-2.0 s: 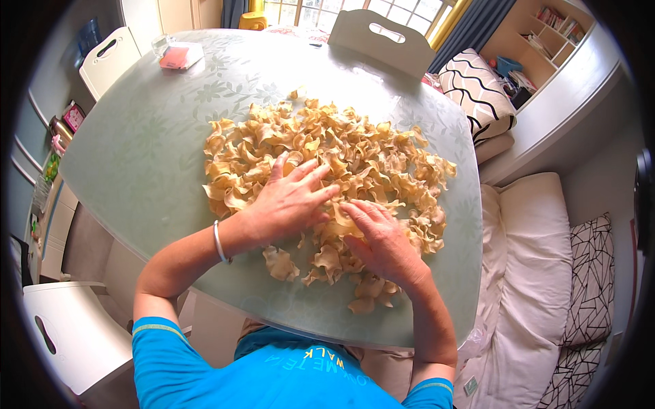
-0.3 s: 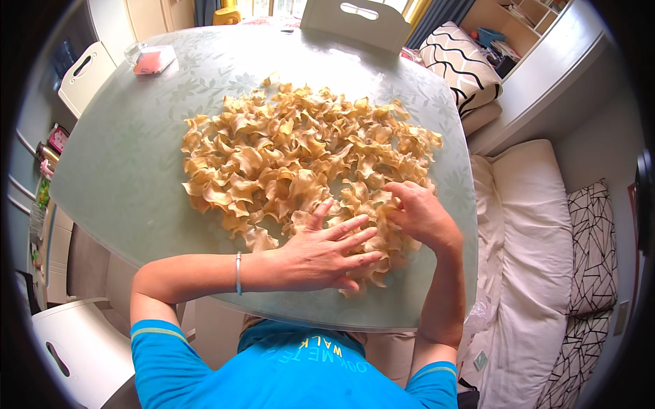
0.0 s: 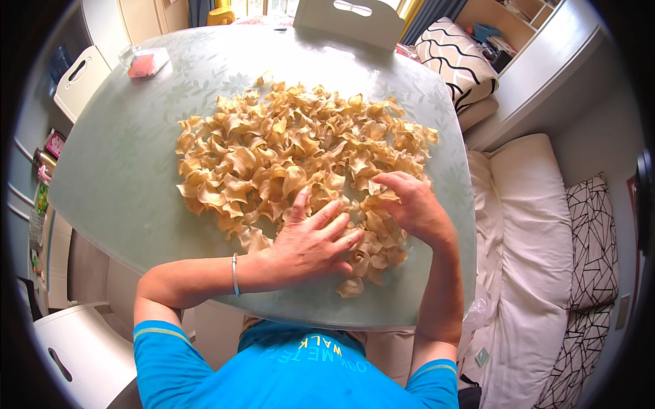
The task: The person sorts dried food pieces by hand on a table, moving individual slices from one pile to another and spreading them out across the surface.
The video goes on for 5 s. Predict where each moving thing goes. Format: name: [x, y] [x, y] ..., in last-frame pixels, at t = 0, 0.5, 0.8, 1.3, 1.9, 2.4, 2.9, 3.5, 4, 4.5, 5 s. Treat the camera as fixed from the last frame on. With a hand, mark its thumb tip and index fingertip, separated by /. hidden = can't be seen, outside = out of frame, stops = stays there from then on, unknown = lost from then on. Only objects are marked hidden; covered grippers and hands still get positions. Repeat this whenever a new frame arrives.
left hand: [348, 269]/[359, 233] [347, 298]/[374, 271] [349, 289]/[373, 256] [352, 269]/[354, 227] [348, 301]/[375, 274] [350, 305]/[372, 275] [353, 297]/[368, 264] [353, 294]/[374, 273] [344, 229]/[348, 193] [332, 208]/[338, 174] [293, 160]/[299, 136]
right hand: [382, 205]/[376, 181] [376, 211]/[366, 181] [402, 209]/[395, 184] [377, 209]/[374, 199] [352, 211]/[346, 188] [376, 209]/[376, 183] [346, 221]/[342, 195] [400, 200]/[406, 179] [374, 214]/[378, 188] [341, 213]/[338, 187] [310, 231]/[300, 190]

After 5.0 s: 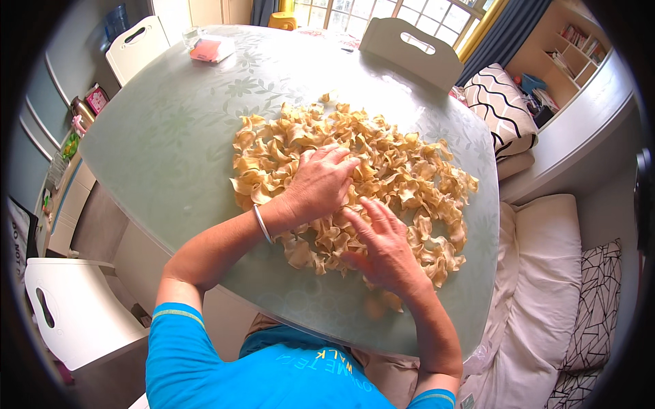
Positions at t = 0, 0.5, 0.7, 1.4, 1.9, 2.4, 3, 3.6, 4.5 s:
left hand: [348, 181]/[357, 160] [362, 218]/[370, 199] [368, 233]/[376, 212] [364, 242]/[374, 219] [381, 218]/[383, 190] [368, 204]/[359, 175] [401, 192]/[401, 164] [386, 183]/[385, 160] [387, 185]/[381, 174]
right hand: [349, 251]/[350, 211] [386, 237]/[394, 221] [406, 227]/[412, 208] [400, 230]/[404, 219] [403, 222]/[412, 200] [401, 225]/[409, 221] [412, 205]/[426, 187] [398, 219]/[403, 202] [401, 221]/[411, 203]

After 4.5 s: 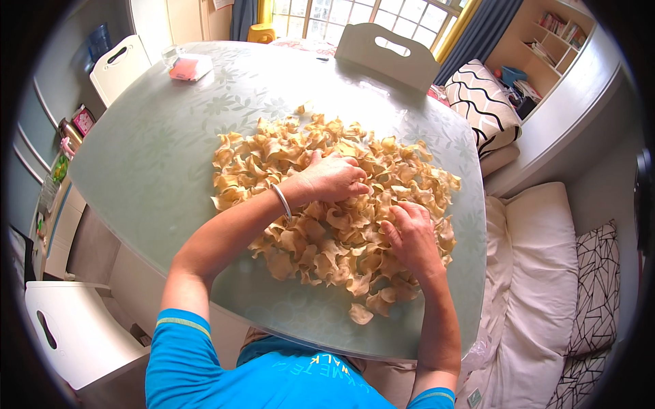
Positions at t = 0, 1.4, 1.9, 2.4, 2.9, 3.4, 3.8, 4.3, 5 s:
left hand: [366, 192]/[360, 181] [354, 190]/[355, 174] [315, 166]/[307, 149] [346, 222]/[351, 193] [326, 202]/[330, 183] [321, 192]/[325, 168] [329, 205]/[336, 182] [321, 201]/[324, 173] [330, 212]/[340, 183]
right hand: [383, 226]/[393, 207] [342, 251]/[345, 221] [362, 239]/[367, 213] [359, 241]/[365, 209] [355, 244]/[358, 212] [360, 240]/[368, 209] [325, 272]/[319, 237] [345, 255]/[349, 218] [349, 253]/[349, 218]

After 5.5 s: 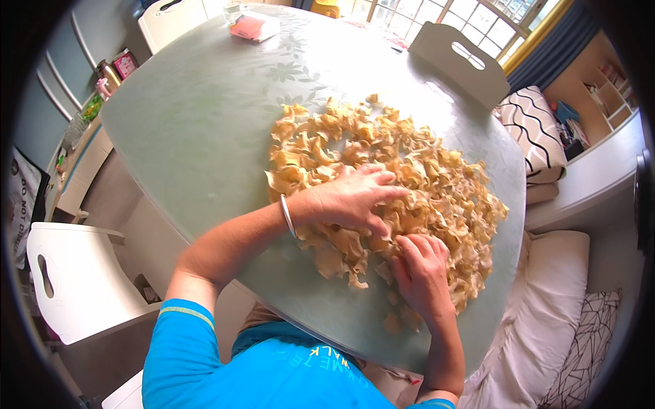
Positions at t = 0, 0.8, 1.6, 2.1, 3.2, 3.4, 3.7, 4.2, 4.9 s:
left hand: [380, 230]/[405, 190] [388, 228]/[412, 196] [389, 234]/[413, 199] [392, 229]/[410, 195] [350, 238]/[345, 189] [346, 238]/[341, 193] [320, 232]/[322, 192] [286, 213]/[306, 190] [291, 233]/[301, 205]
right hand: [397, 260]/[401, 240] [402, 265]/[404, 243] [399, 262]/[403, 241] [398, 260]/[404, 239] [388, 251]/[398, 219] [349, 261]/[354, 222] [337, 242]/[342, 206] [370, 247]/[376, 226] [326, 243]/[328, 212]

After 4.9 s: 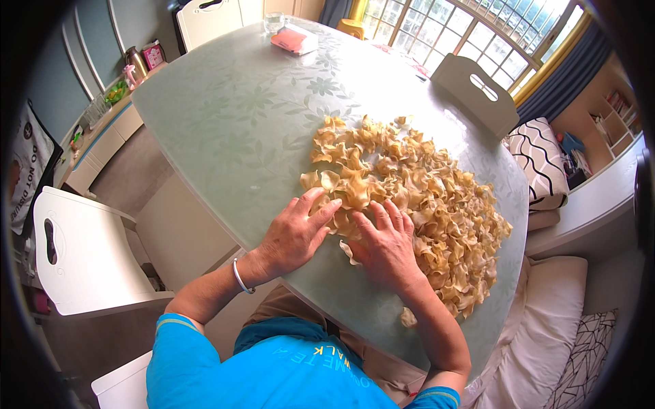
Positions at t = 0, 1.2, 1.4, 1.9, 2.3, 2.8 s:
left hand: [325, 229]/[339, 204] [384, 277]/[399, 244] [385, 258]/[393, 227] [398, 232]/[409, 213] [416, 261]/[437, 243] [408, 280]/[427, 260]
right hand: [353, 243]/[359, 214] [412, 246]/[433, 211] [399, 229]/[417, 197] [414, 270]/[426, 244] [434, 271]/[458, 246] [428, 266]/[438, 237]

